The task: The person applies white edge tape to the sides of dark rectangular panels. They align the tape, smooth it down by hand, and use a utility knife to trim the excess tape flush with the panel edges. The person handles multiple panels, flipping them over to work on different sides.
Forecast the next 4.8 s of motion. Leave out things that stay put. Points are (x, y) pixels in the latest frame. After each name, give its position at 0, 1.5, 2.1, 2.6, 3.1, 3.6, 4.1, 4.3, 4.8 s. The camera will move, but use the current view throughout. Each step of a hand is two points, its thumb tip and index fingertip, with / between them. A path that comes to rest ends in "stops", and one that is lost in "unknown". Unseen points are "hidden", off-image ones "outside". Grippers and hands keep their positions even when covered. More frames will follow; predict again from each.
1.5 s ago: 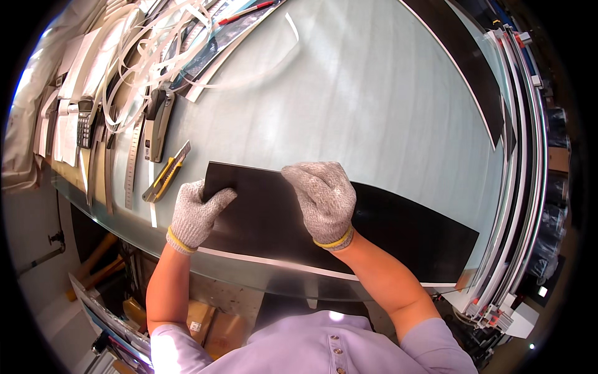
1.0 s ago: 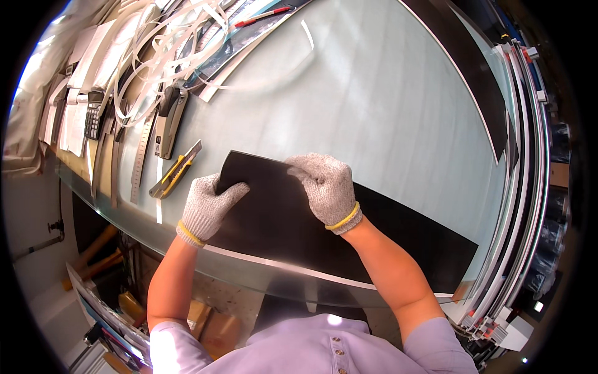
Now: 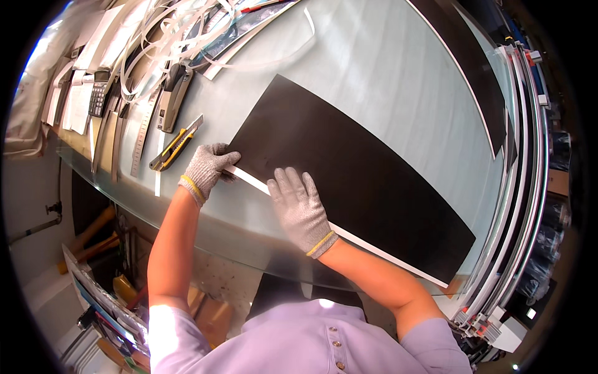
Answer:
dark panel with white edge: (348, 176) (369, 190) (369, 190) (392, 203) (379, 174) (400, 124) (414, 120) (414, 121) (429, 124)
left hand: (239, 153)/(237, 156) (232, 159)/(218, 130) (217, 182)/(201, 163) (271, 179)/(269, 172) (261, 131)/(263, 122) (363, 161)/(356, 148) (367, 203)/(361, 194) (380, 199)/(369, 192) (370, 191)/(364, 178)
right hand: (282, 207)/(274, 180) (272, 206)/(266, 179) (274, 205)/(268, 179) (318, 203)/(322, 179) (447, 251)/(448, 244) (433, 211)/(430, 207) (426, 217)/(431, 207) (419, 218)/(427, 206) (430, 226)/(455, 206)

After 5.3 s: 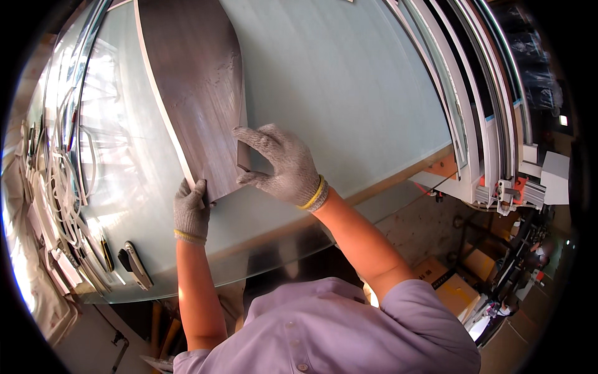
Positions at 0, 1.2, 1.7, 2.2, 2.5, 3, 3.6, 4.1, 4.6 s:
dark panel with white edge: (192, 79) (208, 81) (208, 80) (209, 83) (208, 84) (210, 83) (209, 82) (209, 85) (223, 82)
left hand: (202, 180)/(202, 170) (209, 176)/(207, 173) (209, 176)/(204, 173) (209, 177)/(203, 174) (209, 175)/(205, 173) (209, 177)/(206, 173) (200, 176)/(201, 170) (204, 175)/(202, 172) (223, 171)/(224, 168)
right hand: (237, 182)/(239, 132) (291, 148)/(292, 131) (291, 154)/(285, 133) (288, 148)/(289, 132) (289, 150)/(291, 132) (284, 141)/(289, 134) (287, 132)/(289, 130) (287, 138)/(289, 124) (311, 121)/(307, 123)

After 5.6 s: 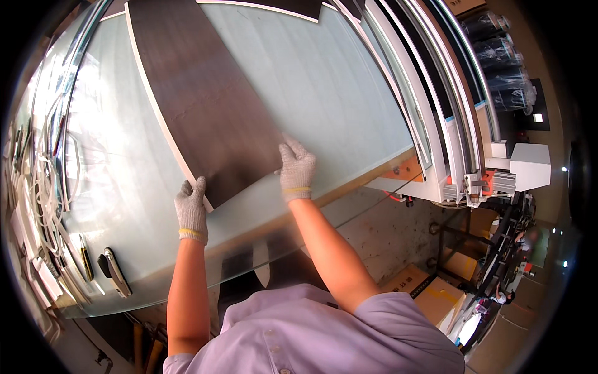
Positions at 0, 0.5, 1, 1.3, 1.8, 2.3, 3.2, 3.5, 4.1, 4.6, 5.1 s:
dark panel with white edge: (203, 98) (203, 98) (210, 98) (215, 97) (218, 93) (209, 94) (208, 86) (241, 103) (250, 106) (250, 107) (244, 109)
grey and black stapler: (114, 272) (114, 272) (114, 272) (114, 272) (111, 267) (207, 192) (215, 181) (215, 137) (181, 108) (183, 111) (146, 151)
left hand: (203, 180)/(204, 179) (205, 181)/(205, 180) (215, 177)/(216, 176) (228, 172)/(227, 172) (116, 270)/(108, 271) (209, 204)/(199, 193) (228, 178)/(220, 174) (220, 125)/(212, 131) (184, 105)/(174, 88) (183, 107)/(177, 92) (204, 82)/(200, 59)
right hand: (281, 146)/(282, 135) (280, 146)/(280, 139) (252, 177)/(253, 191) (245, 189)/(248, 198) (252, 180)/(256, 187) (246, 180)/(247, 192) (251, 180)/(253, 190) (316, 205)/(326, 214) (324, 208)/(331, 218) stops

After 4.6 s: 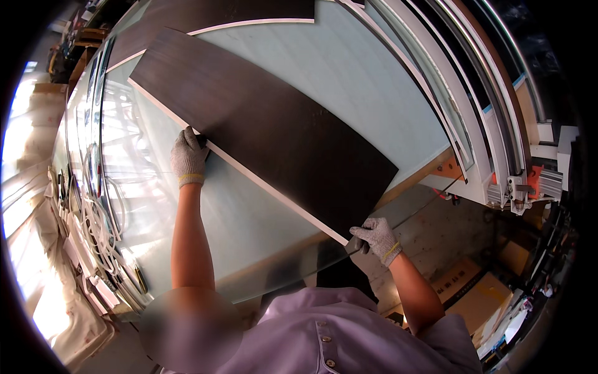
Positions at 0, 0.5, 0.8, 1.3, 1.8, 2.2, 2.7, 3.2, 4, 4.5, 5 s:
dark panel with white edge: (266, 129) (266, 127) (263, 120) (255, 103) (265, 88) (242, 30) (199, 26) stops
grey and black stapler: (201, 147) (176, 189) (165, 212) (151, 244) (140, 251) stops
bunch of long black-and-white offcut strips: (416, 82) (416, 82) (416, 82) (416, 82) (416, 82) (416, 82) (390, 45) (383, 67) (249, 149) (125, 182) (137, 187)
left hand: (201, 141)/(192, 129) (212, 117)/(203, 96) (211, 113)/(199, 93) (163, 216)/(142, 211) (204, 223)/(187, 215) (202, 224)/(186, 215) (199, 225)/(184, 216) (200, 224)/(186, 215) (275, 210)/(277, 201) (164, 205)/(165, 197) (152, 276)/(151, 266)
right hand: (352, 228)/(360, 239) (354, 229)/(360, 239) (356, 228)/(363, 237) (368, 198)/(360, 193) (389, 186)/(382, 177) (353, 117)/(344, 98) (432, 123)/(447, 122) (421, 185)/(434, 186) (278, 237)/(282, 233) (256, 258)/(263, 253) (235, 245)/(243, 242)

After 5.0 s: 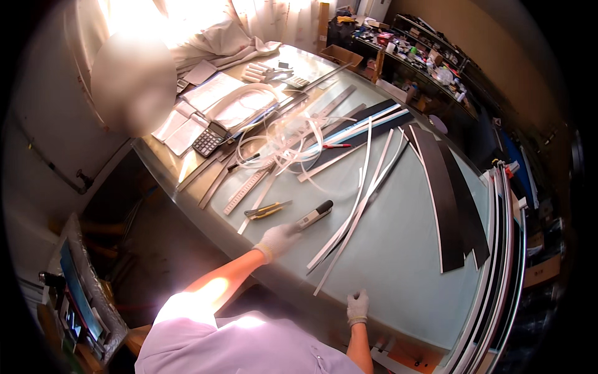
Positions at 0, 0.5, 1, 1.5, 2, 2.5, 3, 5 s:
tangled bunch of white tape strips: (288, 145) (288, 145) (288, 145) (302, 146) (306, 148) (297, 138) (343, 106) (272, 137)
left hand: (300, 235)/(299, 227) (184, 146)/(188, 147) (192, 104)/(189, 107) (249, 113)/(239, 104) (268, 159)/(274, 133) (288, 159)/(289, 150) (240, 131)/(245, 128) (255, 141)/(256, 142)
right hand: (349, 294)/(353, 297) (331, 288)/(332, 297) (287, 297)/(282, 304) (294, 165)/(322, 162) (300, 166)/(303, 167) (277, 138)/(299, 144) (340, 97)/(341, 95) (261, 141)/(264, 137)

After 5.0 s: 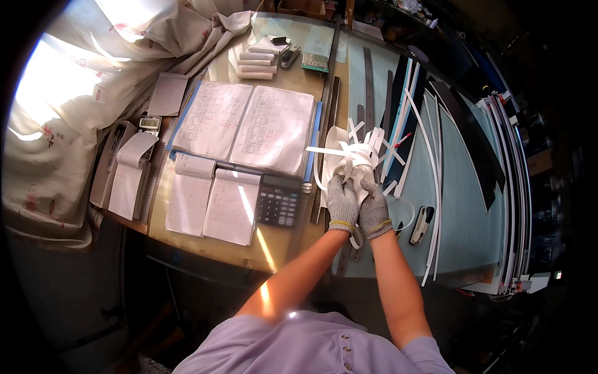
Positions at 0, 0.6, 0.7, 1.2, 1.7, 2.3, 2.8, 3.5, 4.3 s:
tangled bunch of white tape strips: (353, 161) (367, 161) (368, 160) (494, 204) (395, 222) (483, 234) (478, 284) (472, 290) (489, 327)
long steel ruler: (399, 88) (399, 88) (399, 88) (399, 88) (399, 88) (399, 88) (383, 231) (374, 179) (348, 188)
left hand: (349, 181)/(345, 179) (368, 207)/(371, 192) (370, 209)/(375, 191) (330, 201)/(333, 199) (399, 237)/(397, 231) (339, 253)/(337, 245) (324, 283)/(318, 281) (336, 242)/(326, 240) (309, 249)/(298, 251)
right hand: (362, 181)/(356, 170) (369, 176)/(366, 175) (376, 172)/(372, 169) (527, 193)/(521, 189) (400, 233)/(398, 232) (518, 242)/(513, 233) (518, 299)/(516, 294) (507, 301)/(504, 300) (512, 347)/(510, 345)

